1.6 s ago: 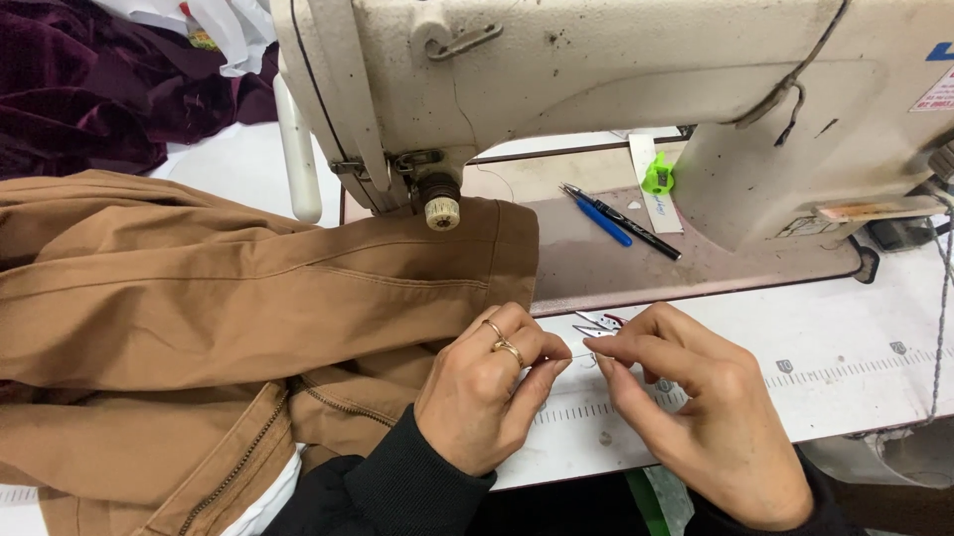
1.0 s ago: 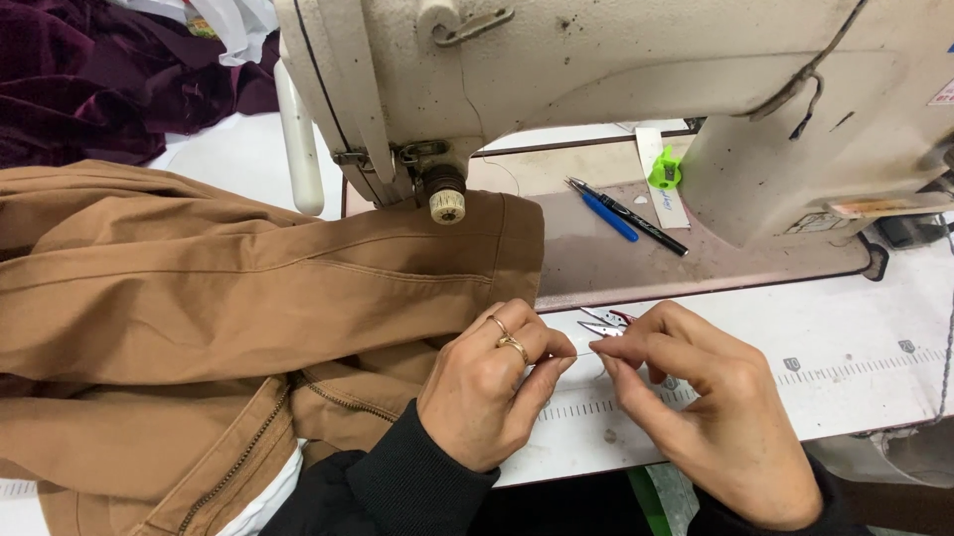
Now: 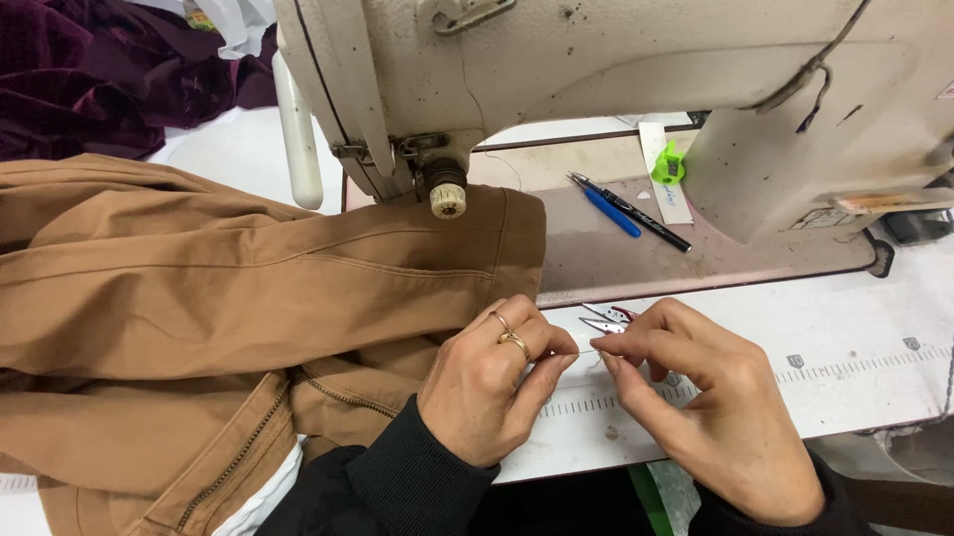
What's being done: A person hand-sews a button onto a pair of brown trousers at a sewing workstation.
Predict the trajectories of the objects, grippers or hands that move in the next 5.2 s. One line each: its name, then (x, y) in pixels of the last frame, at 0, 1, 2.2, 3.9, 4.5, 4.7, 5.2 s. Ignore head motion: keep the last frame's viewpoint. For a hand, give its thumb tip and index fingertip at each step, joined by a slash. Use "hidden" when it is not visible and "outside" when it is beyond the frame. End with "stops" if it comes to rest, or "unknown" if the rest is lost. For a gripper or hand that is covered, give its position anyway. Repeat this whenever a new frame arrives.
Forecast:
brown trousers: (224, 310) (224, 310) (224, 310) (224, 310) (224, 310) (224, 310) (224, 354)
thin brown thread: (592, 356) (634, 349) (737, 395) hidden hidden (373, 472) hidden
left hand: (564, 349)/(565, 353) (561, 351)/(566, 355) (559, 353)/(563, 369) (504, 368)/(508, 374) (325, 466)/(343, 454) (119, 528)/(127, 523) outside
right hand: (610, 359)/(591, 350) (690, 346)/(690, 369) outside outside (700, 277)/(685, 292) (558, 411)/(549, 434) (507, 441)/(502, 423)

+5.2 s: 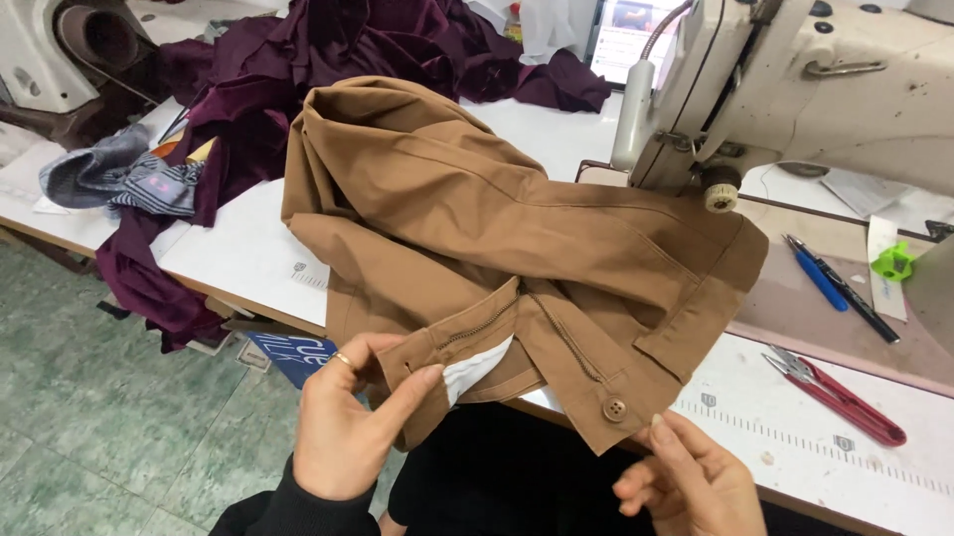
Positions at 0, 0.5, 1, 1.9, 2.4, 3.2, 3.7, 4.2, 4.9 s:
brown trousers: (499, 253) (507, 251) (512, 253) (506, 253) (504, 254) (501, 248) (500, 257) (501, 260) (460, 234)
left hand: (434, 370)/(417, 358) (521, 401)/(488, 405) (561, 407)/(567, 397) (543, 410)/(549, 402) (554, 403)/(557, 403) (538, 384)/(544, 383) (545, 406)/(548, 404) (505, 397)/(511, 415) (223, 14)/outside
right hand: (657, 430)/(649, 417) (607, 420)/(594, 416) (592, 424)/(583, 415) (574, 421)/(554, 398) (582, 409)/(561, 429) (586, 406)/(561, 440) (578, 413)/(558, 453) (548, 453)/(531, 441) (626, 399)/(600, 365)

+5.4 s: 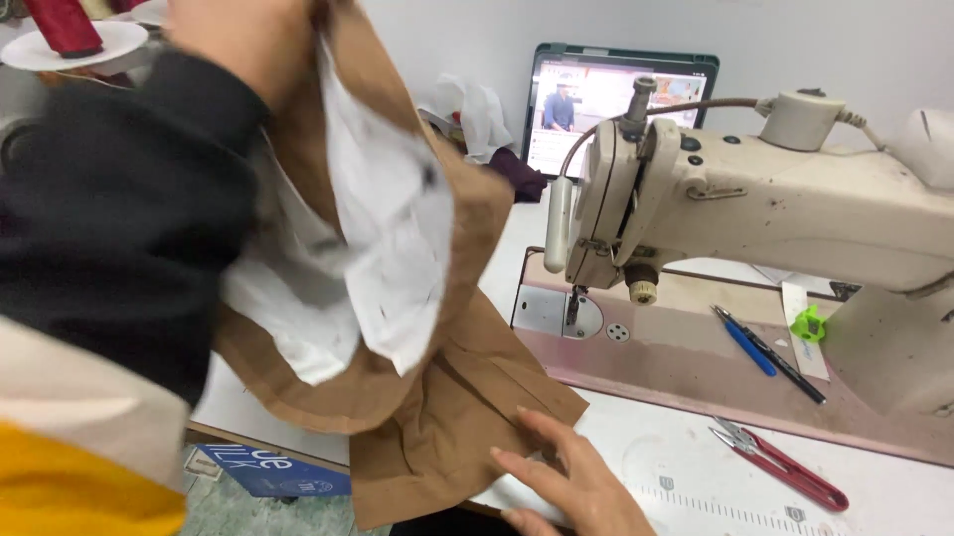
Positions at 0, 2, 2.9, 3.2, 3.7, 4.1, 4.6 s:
brown trousers: (402, 283) (374, 283) (392, 233) (371, 256) stops
thin brown thread: hidden hidden (574, 384) (550, 428) (541, 442) (444, 481) (441, 436)
left hand: (313, 29)/(309, 37) (365, 310)/(344, 210) (340, 242)/(343, 207) (503, 432)/(514, 343) (471, 452)/(483, 465) (463, 500)/(468, 512) (361, 448)/(366, 453)
right hand: (510, 508)/(496, 452) (622, 387)/(598, 387) (683, 407)/(623, 408) (659, 423)/(604, 429) (674, 424)/(630, 412) (460, 525)/(431, 479) (516, 435)/(514, 435)

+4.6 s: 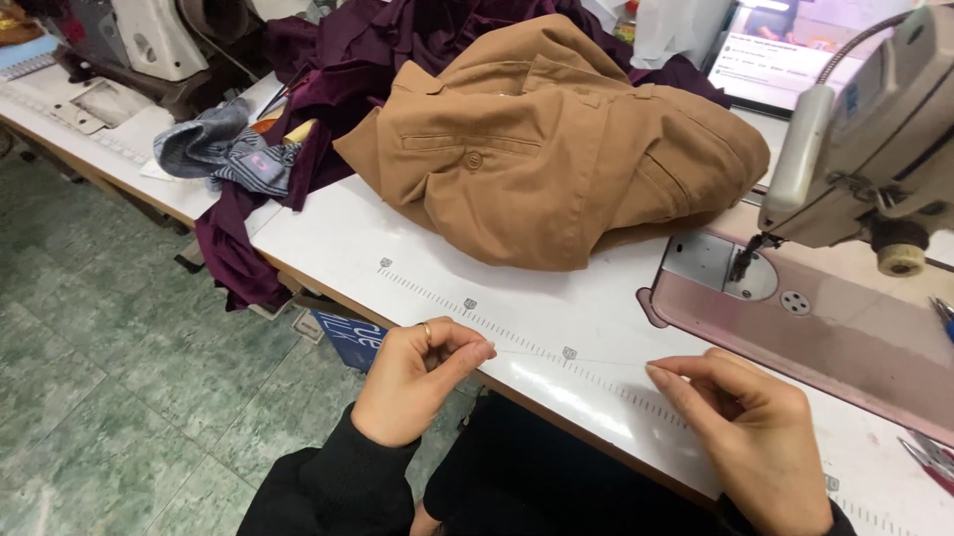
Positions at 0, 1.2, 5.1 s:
thin brown thread: (571, 359) (566, 360) (550, 381)
left hand: (489, 349)/(491, 355) (476, 330)/(466, 319) (328, 265)/(326, 263)
right hand: (656, 379)/(651, 379) (655, 380)/(652, 383) (827, 501)/(825, 484)

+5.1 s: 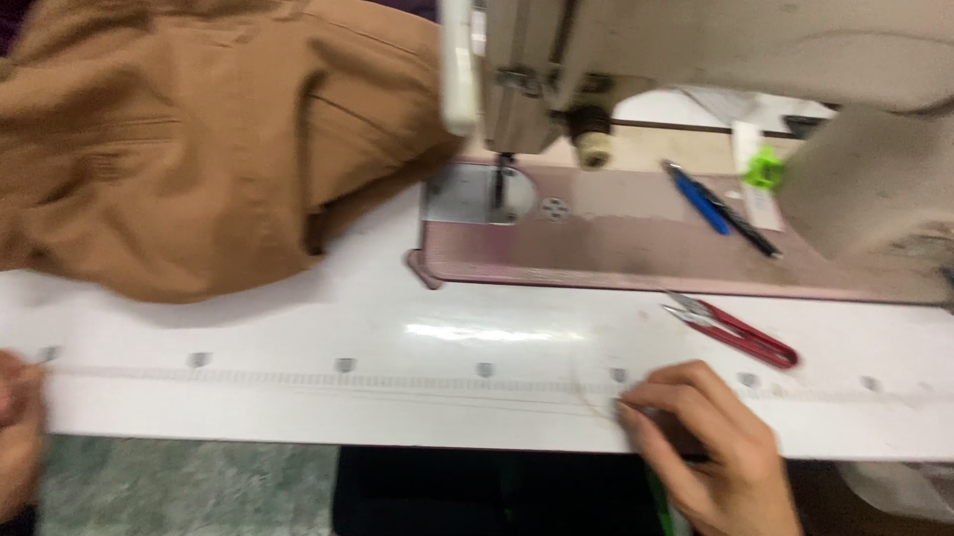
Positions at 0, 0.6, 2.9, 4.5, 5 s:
thin brown thread: (373, 393) (400, 372) (387, 393) (362, 380) (397, 376)
left hand: (32, 369)/(32, 364) (23, 391)/outside unknown
right hand: (626, 421)/(622, 403) (592, 376)/(590, 364) (613, 415)/(610, 406) (596, 395)/(591, 387) (643, 380)/(639, 386)

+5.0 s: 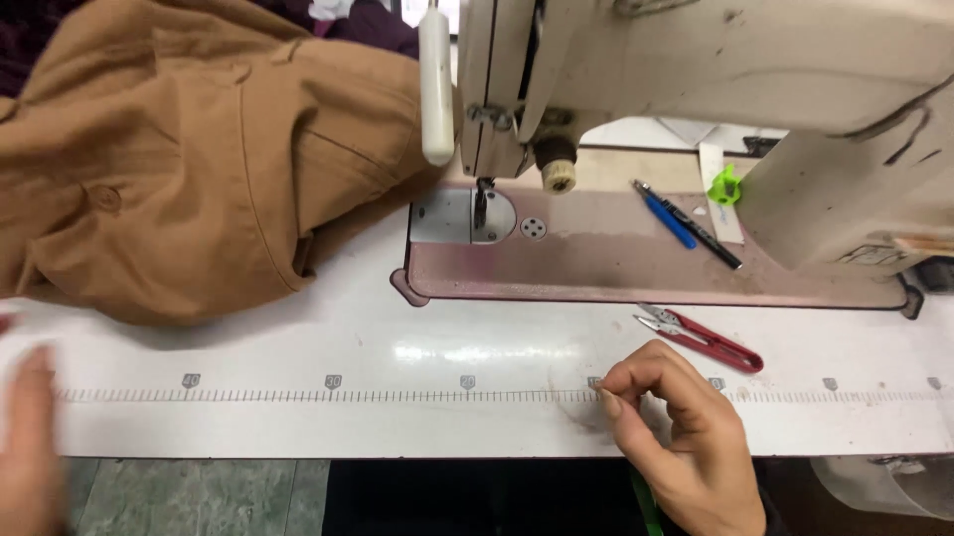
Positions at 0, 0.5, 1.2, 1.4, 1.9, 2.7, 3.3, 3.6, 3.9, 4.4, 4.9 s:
thin brown thread: (373, 398) (329, 438) (402, 453) (401, 454) (391, 453) (383, 450) (383, 448) (687, 398) (672, 393) (643, 359) (574, 363)
left hand: (36, 349)/(20, 314) (714, 434)/(691, 334) (692, 389)/(722, 346) (685, 381)/(719, 369) (684, 402)/(682, 389) (670, 407)/(666, 400) (672, 409)/(668, 408) (658, 401)/(653, 396) (599, 369)/(599, 376) (487, 327)/(490, 342) (356, 338)/(363, 346)
right hand: (610, 394)/(607, 400) (698, 407)/(685, 396) (743, 405)/(730, 393) (726, 407)/(720, 395) (714, 401)/(708, 399) (711, 405)/(695, 384) (691, 405)/(690, 401) (750, 393)/(735, 388) (844, 397)/(826, 390) (933, 370)/(913, 366) (859, 354)/(838, 365)

